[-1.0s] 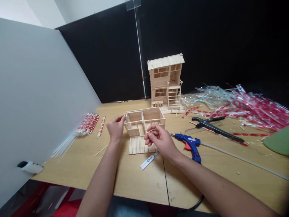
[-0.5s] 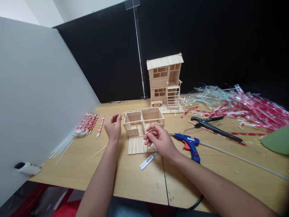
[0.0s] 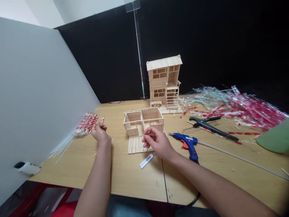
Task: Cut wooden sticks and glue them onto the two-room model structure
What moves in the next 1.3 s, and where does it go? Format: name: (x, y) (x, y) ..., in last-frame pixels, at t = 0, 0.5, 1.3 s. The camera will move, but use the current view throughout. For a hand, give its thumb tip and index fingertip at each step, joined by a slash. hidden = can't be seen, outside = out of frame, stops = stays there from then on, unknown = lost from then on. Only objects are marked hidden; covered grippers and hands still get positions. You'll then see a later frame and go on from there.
left hand: (99, 122)/(100, 124) (122, 129)/(122, 130) (121, 124)/(122, 128)
right hand: (144, 136)/(145, 136) (141, 146)/(141, 150) (145, 122)/(145, 124)

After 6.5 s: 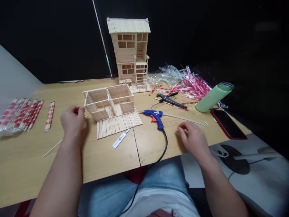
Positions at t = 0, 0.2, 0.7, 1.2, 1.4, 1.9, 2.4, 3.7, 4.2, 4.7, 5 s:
left hand: (82, 108)/(84, 111) (83, 109)/(84, 110) (81, 108)/(82, 110) (78, 107)/(81, 109) (77, 106)/(80, 108) (77, 107)/(79, 109) (84, 111)/(86, 115) (80, 122)/(81, 124) stops
right hand: (179, 129)/(178, 128) (173, 132)/(172, 123) (178, 136)/(175, 136) (170, 145)/(169, 148) (165, 148)/(161, 145) (179, 116)/(155, 118) (141, 126)/(140, 125) (136, 109)/(134, 104) (136, 104)/(138, 99) (138, 104)/(137, 96) (138, 104)/(139, 94)

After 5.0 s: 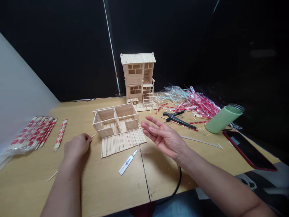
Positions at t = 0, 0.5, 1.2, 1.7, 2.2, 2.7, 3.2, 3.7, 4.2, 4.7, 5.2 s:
thin wooden stick: hidden hidden hidden (171, 95) (144, 111) (119, 117) (112, 112) stops
left hand: (90, 139)/(89, 141) (91, 138)/(89, 141) (90, 137)/(89, 141) (91, 137)/(90, 142) (89, 135)/(90, 136) (87, 129)/(88, 131) (84, 128)/(86, 130) (87, 127)/(88, 129) (100, 119)/(103, 121) (110, 113)/(113, 116) (112, 112)/(115, 116)
right hand: (149, 129)/(149, 118) (148, 126)/(149, 125) (164, 105)/(165, 104) (173, 90)/(173, 92) (143, 104)/(143, 99) (117, 106)/(119, 103) (109, 102)/(107, 100) (108, 103)/(107, 102) (108, 105)/(107, 103) (108, 104)/(108, 102) (110, 104)/(109, 102)

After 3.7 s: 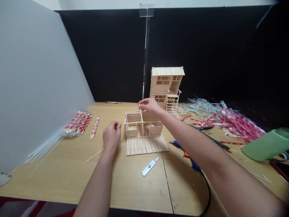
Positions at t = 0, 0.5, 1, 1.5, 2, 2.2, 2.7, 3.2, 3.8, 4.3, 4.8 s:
left hand: (120, 124)/(120, 126) (133, 119)/(134, 121) (140, 115)/(141, 118) (142, 115)/(143, 118) (142, 115)/(143, 119) (142, 115)/(143, 120) (143, 115)/(143, 120) (143, 115)/(142, 121) stops

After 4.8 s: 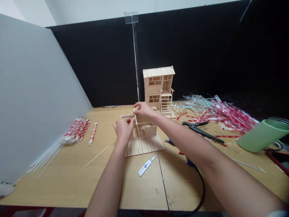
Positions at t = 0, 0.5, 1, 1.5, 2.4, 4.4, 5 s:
thin wooden stick: (135, 116) (135, 116) (135, 116) (136, 114) (201, 135) hidden (133, 124)
left hand: (134, 118)/(134, 123) (124, 122)/(125, 123) (119, 123)/(120, 125) (118, 124)/(119, 126) (124, 124)/(124, 125) (113, 124)/(117, 128) (111, 127)/(114, 129)
right hand: (134, 113)/(133, 109) (134, 113)/(133, 109) (134, 113)/(133, 109) (136, 111)/(134, 106) (195, 126)/(190, 123) unknown

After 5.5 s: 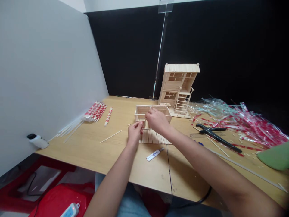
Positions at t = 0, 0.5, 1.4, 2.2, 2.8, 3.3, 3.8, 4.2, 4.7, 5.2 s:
black cutting pliers: (216, 137) (216, 137) (216, 137) (220, 131) (199, 147) (202, 148) (227, 135) (216, 128) (215, 132) (223, 138)
thin wooden stick: (144, 121) (140, 120) (152, 127) (158, 129) (183, 143) (185, 142) (188, 142) (178, 138) (169, 138) (161, 133)
right hand: (148, 117)/(147, 120) (143, 118)/(140, 118) (194, 127)/(190, 124) (219, 137)/(217, 125) (197, 164)/(192, 160) (199, 161)/(197, 163) (216, 140)/(214, 149) (211, 132)/(223, 130) (207, 132)/(220, 131) (162, 137)/(161, 139)

